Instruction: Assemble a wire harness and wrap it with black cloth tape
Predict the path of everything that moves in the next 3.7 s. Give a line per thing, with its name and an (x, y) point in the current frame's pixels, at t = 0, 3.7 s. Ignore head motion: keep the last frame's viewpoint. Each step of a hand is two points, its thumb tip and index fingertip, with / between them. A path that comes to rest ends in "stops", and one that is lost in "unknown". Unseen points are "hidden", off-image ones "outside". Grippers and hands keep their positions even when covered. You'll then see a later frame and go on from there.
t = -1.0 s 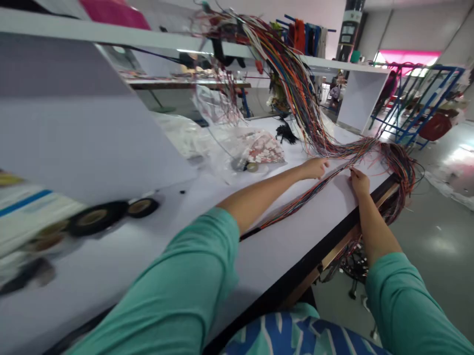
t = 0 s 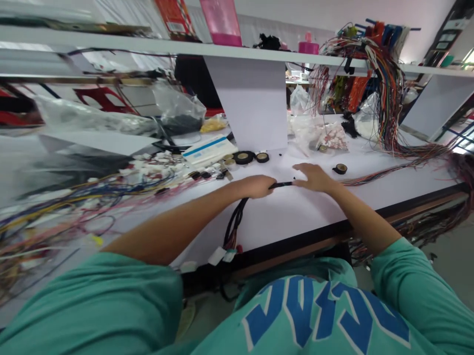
wire harness with long black taped section: (300, 183) (388, 247)
left hand: (277, 193)/(276, 192) (259, 186)/(258, 180)
right hand: (295, 183)/(292, 171) (399, 233)/(397, 234)

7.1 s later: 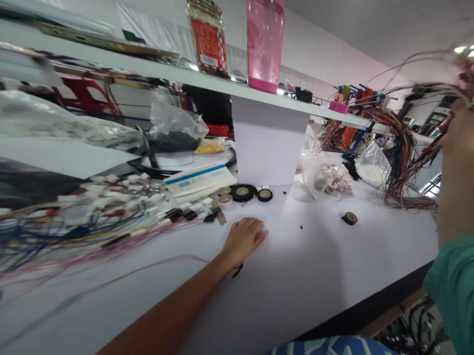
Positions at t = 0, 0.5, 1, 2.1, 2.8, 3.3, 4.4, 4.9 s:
multicolored wire harness with white connectors: (453, 133) (461, 150) (470, 168) (429, 192) (422, 183) (435, 167) (395, 159) (390, 167)
left hand: (264, 232)/(263, 227) (264, 232)/(263, 227) (264, 233)/(263, 227) (263, 232)/(261, 227) (264, 218)/(266, 217) unknown

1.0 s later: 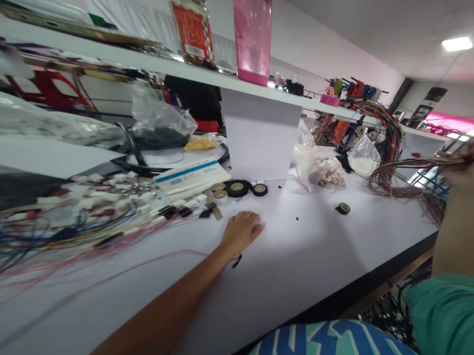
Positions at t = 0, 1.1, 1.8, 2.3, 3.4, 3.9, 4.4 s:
multicolored wire harness with white connectors: (450, 158) (414, 181) (409, 173) (420, 158) (384, 151) (379, 158) (366, 171)
left hand: (261, 226)/(259, 221) (260, 226)/(258, 221) (260, 211)/(262, 211) unknown
right hand: (467, 147)/(468, 146) (422, 171)/(416, 180) (421, 164)/(411, 168) (434, 142)/(418, 154) (379, 142)/(381, 149) (366, 156)/(378, 162) (351, 180)/(347, 177)

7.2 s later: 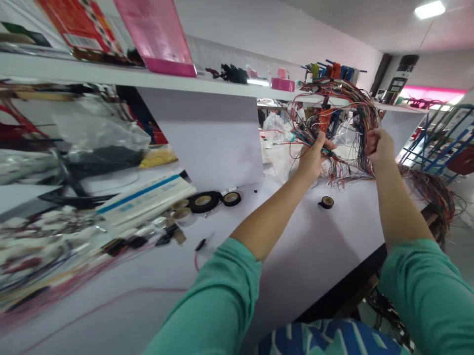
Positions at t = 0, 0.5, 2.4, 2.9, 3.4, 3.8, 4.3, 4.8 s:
multicolored wire harness with white connectors: (333, 156) (329, 200) (305, 236) (304, 236) (301, 234) (305, 237) (305, 230) (302, 230)
left hand: (323, 128)/(326, 144) (284, 189)/(280, 178) unknown

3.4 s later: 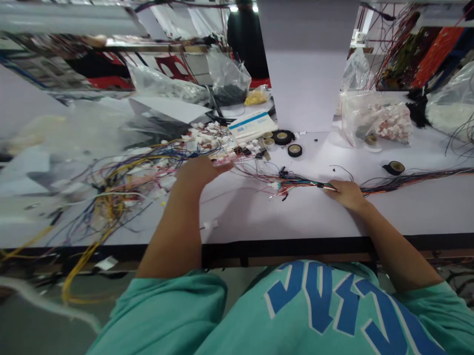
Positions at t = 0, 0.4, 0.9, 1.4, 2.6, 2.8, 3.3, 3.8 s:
multicolored wire harness with white connectors: (354, 188) (358, 191) (362, 184) (358, 183) (354, 188) (355, 188) (360, 188) (362, 183)
right hand: (325, 189)/(329, 192) (326, 191)/(327, 192) (324, 187)/(320, 179) (320, 183)/(316, 185) (321, 180)/(319, 183) (321, 180)/(319, 183) (321, 185)/(317, 179) (327, 182)/(321, 181)

